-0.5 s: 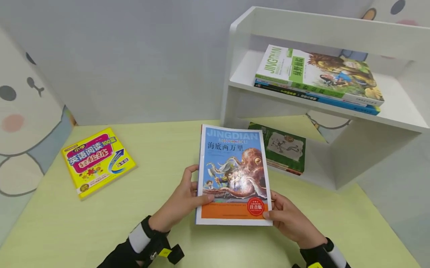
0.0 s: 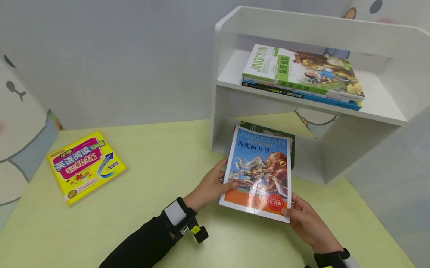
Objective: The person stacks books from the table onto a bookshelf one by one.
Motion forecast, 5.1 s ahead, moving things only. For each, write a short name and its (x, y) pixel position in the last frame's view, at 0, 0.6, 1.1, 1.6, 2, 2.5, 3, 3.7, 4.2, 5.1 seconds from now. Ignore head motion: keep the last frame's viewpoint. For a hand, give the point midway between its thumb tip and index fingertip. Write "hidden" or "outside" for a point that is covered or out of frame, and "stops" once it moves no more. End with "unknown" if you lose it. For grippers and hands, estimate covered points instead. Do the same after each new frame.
blue and orange book with octopus cover: (259, 171) (265, 163) (265, 157) (265, 155) (265, 155) (265, 154) (268, 152) (270, 153) (273, 154) (269, 149)
left hand: (238, 169) (245, 159) (245, 156) (246, 152) (243, 151) (241, 157) (247, 166) (268, 180) (246, 143) (240, 139)
right hand: (282, 197) (285, 188) (286, 183) (286, 178) (284, 182) (254, 177) (267, 180) (293, 178) (303, 180) (292, 171)

